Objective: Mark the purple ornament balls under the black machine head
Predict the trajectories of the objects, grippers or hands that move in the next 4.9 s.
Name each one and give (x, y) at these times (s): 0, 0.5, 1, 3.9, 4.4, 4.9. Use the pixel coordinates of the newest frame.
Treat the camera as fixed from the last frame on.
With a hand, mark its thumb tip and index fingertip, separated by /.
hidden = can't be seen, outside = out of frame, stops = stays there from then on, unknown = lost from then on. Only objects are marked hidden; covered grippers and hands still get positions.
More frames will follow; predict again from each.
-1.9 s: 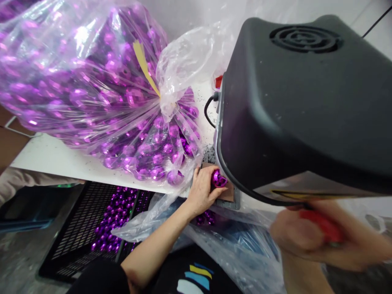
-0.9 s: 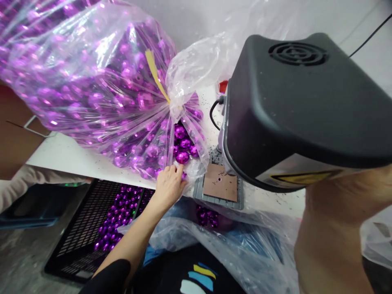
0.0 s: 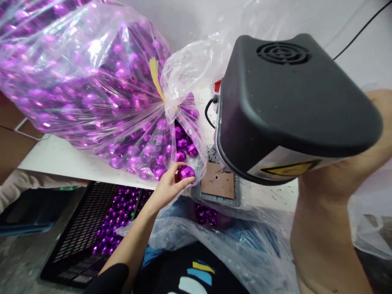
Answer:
purple ornament ball: (187, 173) (211, 173) (219, 177) (219, 180) (210, 222) hidden
purple ornament ball: (181, 156) (181, 156) (181, 156) (181, 156) (190, 162) (202, 170)
left hand: (194, 177)/(189, 167) (215, 177)/(212, 166) (223, 183)/(221, 170) (222, 189)/(222, 172) (185, 164)/(189, 152) (200, 168)/(203, 165)
right hand: (364, 107)/(318, 114) (344, 99)/(317, 115) (349, 97)/(316, 115) (345, 109)/(320, 115) unknown

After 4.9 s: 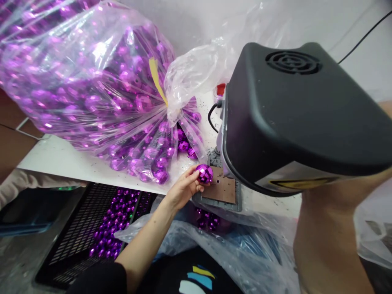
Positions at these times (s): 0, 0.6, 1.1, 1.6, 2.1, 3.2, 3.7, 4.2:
red press lever handle: hidden hidden hidden hidden (303, 221) (340, 212) (362, 184) (391, 148)
purple ornament ball: (204, 174) (216, 176) (222, 180) (221, 180) (221, 181) (222, 180) (224, 213) hidden
left hand: (202, 172)/(204, 168) (221, 183)/(216, 169) (227, 189)/(224, 171) (226, 187)/(225, 172) (225, 187)/(225, 174) (227, 188)/(225, 172) (222, 213)/(219, 186) (197, 159)/(194, 149)
right hand: (349, 114)/(321, 120) (366, 113)/(323, 125) (341, 115)/(321, 122) unknown

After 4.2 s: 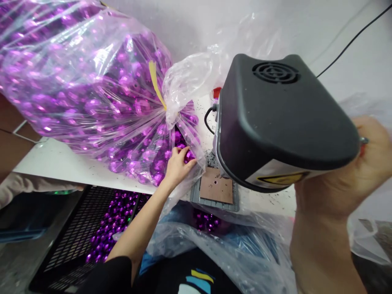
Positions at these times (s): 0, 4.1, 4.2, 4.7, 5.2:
purple ornament ball: (189, 155) (218, 206) (217, 210) hidden hidden
purple ornament ball: hidden (184, 168) (184, 168) (185, 168) (207, 182)
left hand: (195, 160)/(191, 151) (224, 218)/(226, 195) (223, 219)/(224, 194) (190, 171)/(187, 159) (208, 178)/(210, 176)
right hand: (341, 123)/(309, 136) (344, 130)/(315, 139) (343, 130)/(315, 140) (332, 123)/(312, 135) (331, 114)/(309, 127)

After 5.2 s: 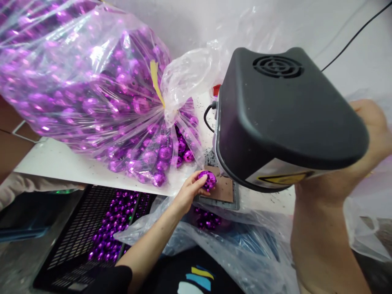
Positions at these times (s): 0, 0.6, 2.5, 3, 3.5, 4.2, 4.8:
purple ornament ball: (208, 180) (219, 181) (219, 179) (221, 180) (213, 215) hidden hidden
purple ornament ball: (188, 156) (188, 156) (188, 156) (188, 156) (188, 156) (190, 163) (206, 180)
left hand: (209, 176)/(210, 175) (221, 187)/(221, 173) (227, 185)/(225, 173) (226, 186)/(222, 172) (206, 188)/(206, 173) (189, 166)/(189, 156) (209, 181)/(208, 168)

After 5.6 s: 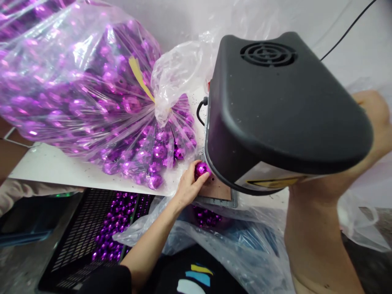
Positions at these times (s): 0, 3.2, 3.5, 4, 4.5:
purple ornament ball: (202, 171) (191, 224) hidden hidden hidden
purple ornament ball: (179, 154) (179, 153) (186, 162) (198, 174) (203, 179)
left hand: (209, 173)/(203, 162) (184, 154)/(182, 148) (192, 164)/(188, 154) (197, 171)/(201, 163) (204, 177)/(204, 167)
right hand: (342, 103)/(307, 119) (344, 139)/(312, 137) (357, 144)/(313, 137) (323, 113)/(307, 120) (327, 100)/(309, 116)

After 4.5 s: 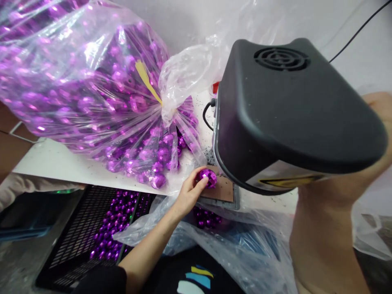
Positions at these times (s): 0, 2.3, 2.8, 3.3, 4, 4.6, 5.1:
red press lever handle: hidden hidden (385, 152) (383, 137) hidden hidden hidden
purple ornament ball: (208, 179) (219, 178) (215, 187) (212, 222) hidden hidden hidden
purple ornament ball: hidden (186, 157) (186, 157) (188, 155) (211, 175) (216, 179) (217, 183)
left hand: (207, 178)/(207, 168) (226, 188)/(223, 172) (222, 195)/(220, 176) (189, 157)/(186, 151) (215, 180)/(213, 166) (225, 185)/(222, 173) (226, 186)/(223, 175)

